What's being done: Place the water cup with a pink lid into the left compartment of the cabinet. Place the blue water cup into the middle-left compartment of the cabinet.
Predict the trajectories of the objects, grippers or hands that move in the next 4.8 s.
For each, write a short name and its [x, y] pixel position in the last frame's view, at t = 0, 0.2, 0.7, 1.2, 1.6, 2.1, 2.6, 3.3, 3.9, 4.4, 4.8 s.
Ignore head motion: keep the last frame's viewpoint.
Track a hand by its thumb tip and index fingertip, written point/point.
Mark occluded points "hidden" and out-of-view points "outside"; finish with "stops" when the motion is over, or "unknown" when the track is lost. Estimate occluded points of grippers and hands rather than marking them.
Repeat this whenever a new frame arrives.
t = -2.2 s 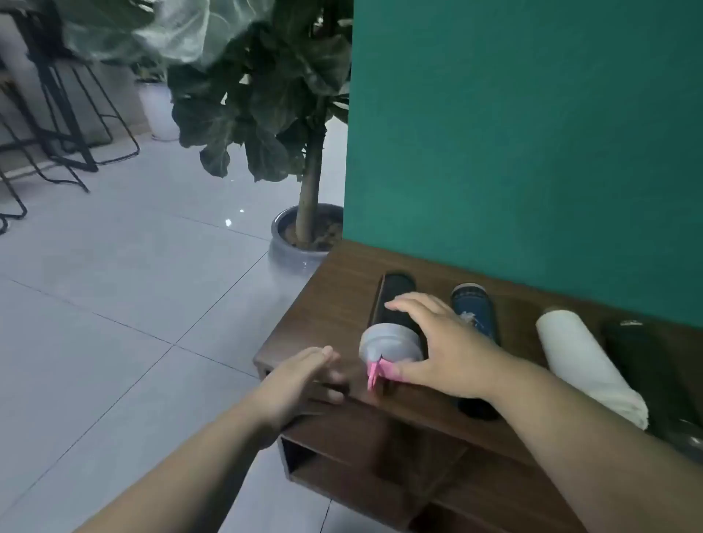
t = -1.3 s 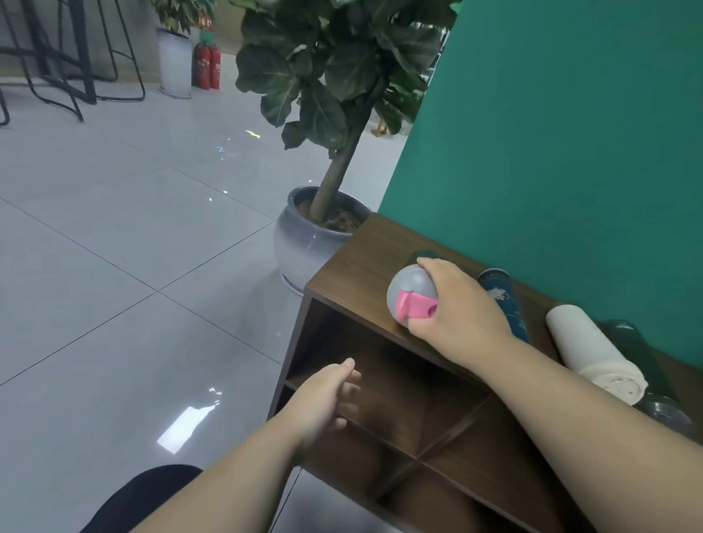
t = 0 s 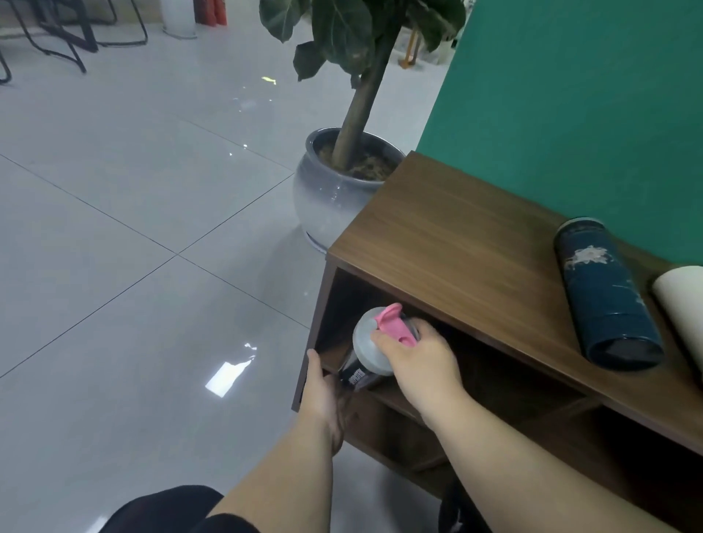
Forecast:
shaker cup with grey and pink lid: [371, 347] [367, 338] stops
blue thermos cup: [605, 295] [605, 295] [605, 295] [605, 295] [605, 295] [599, 285] [485, 431] [457, 382] [457, 378] [455, 380] [459, 385]
left hand: [314, 349]/[343, 374] [311, 340]/[337, 366] [312, 338]/[335, 359] [318, 343]/[342, 360] [421, 384]/[435, 408] [418, 403]/[447, 428] [417, 416]/[434, 425] [400, 383]/[434, 407] [401, 367]/[439, 392] [403, 373]/[431, 402] [502, 430]/[541, 488]
right hand: [373, 333]/[389, 325] [369, 322]/[380, 325] [362, 304]/[375, 322] [370, 347]/[402, 324] [553, 364]/[556, 346] [621, 349]/[657, 299] [547, 490]/[572, 376] [443, 389]/[474, 361] [444, 379]/[461, 373] [439, 394]/[463, 370] [566, 501]/[554, 432]

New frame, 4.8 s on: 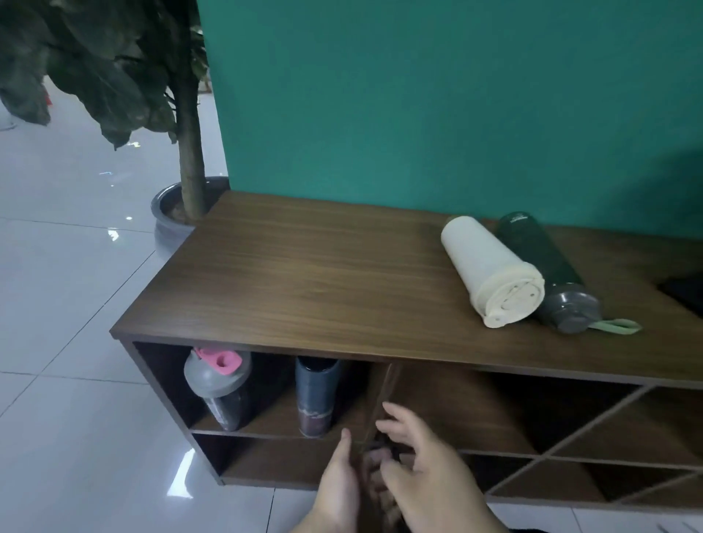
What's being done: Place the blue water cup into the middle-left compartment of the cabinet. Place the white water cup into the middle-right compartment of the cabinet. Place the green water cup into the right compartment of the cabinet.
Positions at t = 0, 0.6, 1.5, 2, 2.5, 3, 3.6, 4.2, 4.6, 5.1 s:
white lidded tumbler: [491, 270] [475, 259] [488, 465] [451, 430] [422, 405] stops
dark green bottle with strap: [547, 270] [547, 270] [547, 270] [547, 270] [547, 270] [547, 270] [547, 270] [572, 314] outside [539, 495]
left hand: [356, 421]/[397, 457] [391, 433]/[422, 478] [433, 449]/[463, 458] [412, 438]/[437, 451] [392, 418]/[421, 423] [394, 412]/[429, 420] [422, 444]/[447, 477] [432, 459]/[449, 482] [459, 481]/[489, 508] [492, 471]/[519, 512]
right hand: [384, 466]/[367, 409] [474, 292]/[528, 240] outside/[547, 430] [441, 439]/[484, 395] [407, 405]/[439, 379] [406, 402]/[436, 374] [563, 364]/[578, 369] [582, 363]/[664, 312] [666, 526]/outside [543, 503]/[570, 426]

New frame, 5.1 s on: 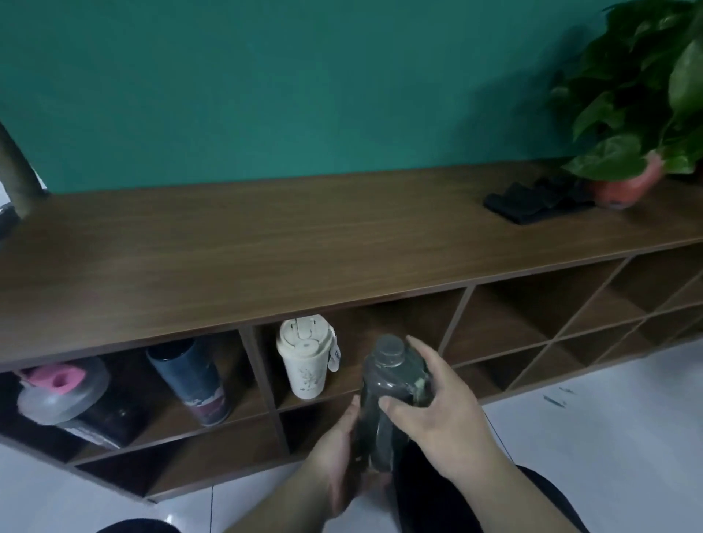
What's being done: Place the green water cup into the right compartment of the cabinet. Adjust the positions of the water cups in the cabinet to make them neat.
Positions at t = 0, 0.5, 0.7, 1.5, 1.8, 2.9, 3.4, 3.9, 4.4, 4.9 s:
dark green bottle with strap: [390, 401] [391, 353] [389, 350] [388, 348] [388, 348] [390, 341] [400, 344] stops
left hand: [365, 396]/[394, 422] [352, 372]/[379, 385] [356, 361]/[383, 380] [359, 353]/[379, 362] [361, 352]/[380, 356] [378, 335]/[378, 325] [269, 359]/[280, 345] [277, 356]/[303, 342] [164, 389]/[198, 391] [141, 381]/[178, 356]
right hand: [376, 407]/[401, 336] [379, 338]/[407, 307] [382, 331]/[403, 304] [378, 333]/[398, 309] [380, 332]/[397, 309] [390, 353]/[406, 310] [327, 371]/[333, 325] [316, 369]/[308, 323] [193, 424]/[213, 373] [167, 401]/[200, 346]

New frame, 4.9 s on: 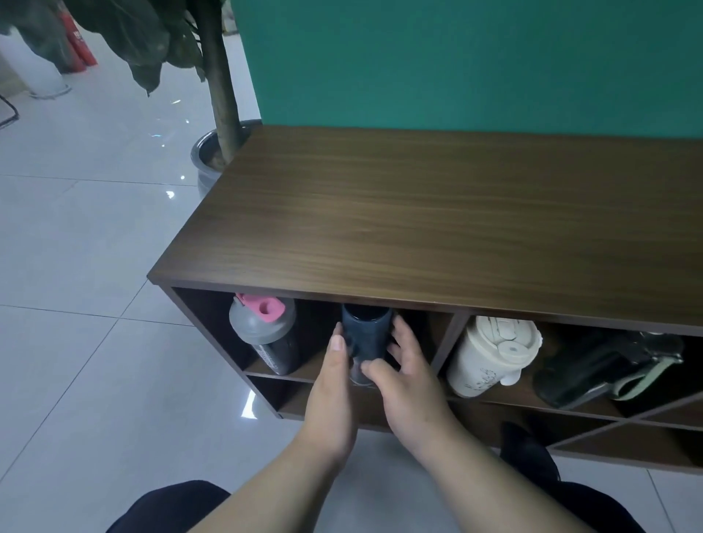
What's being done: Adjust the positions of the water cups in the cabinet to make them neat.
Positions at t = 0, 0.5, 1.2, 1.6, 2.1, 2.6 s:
left hand: [344, 337]/[374, 319] [233, 340]/[264, 331] [211, 309]/[244, 297] [212, 314]/[246, 304] [213, 308]/[250, 296] [206, 316]/[237, 319]
right hand: [364, 365]/[387, 311] [265, 358]/[283, 301] [241, 375]/[260, 305] [236, 391]/[259, 311] [233, 393]/[254, 312] [253, 407]/[262, 379]

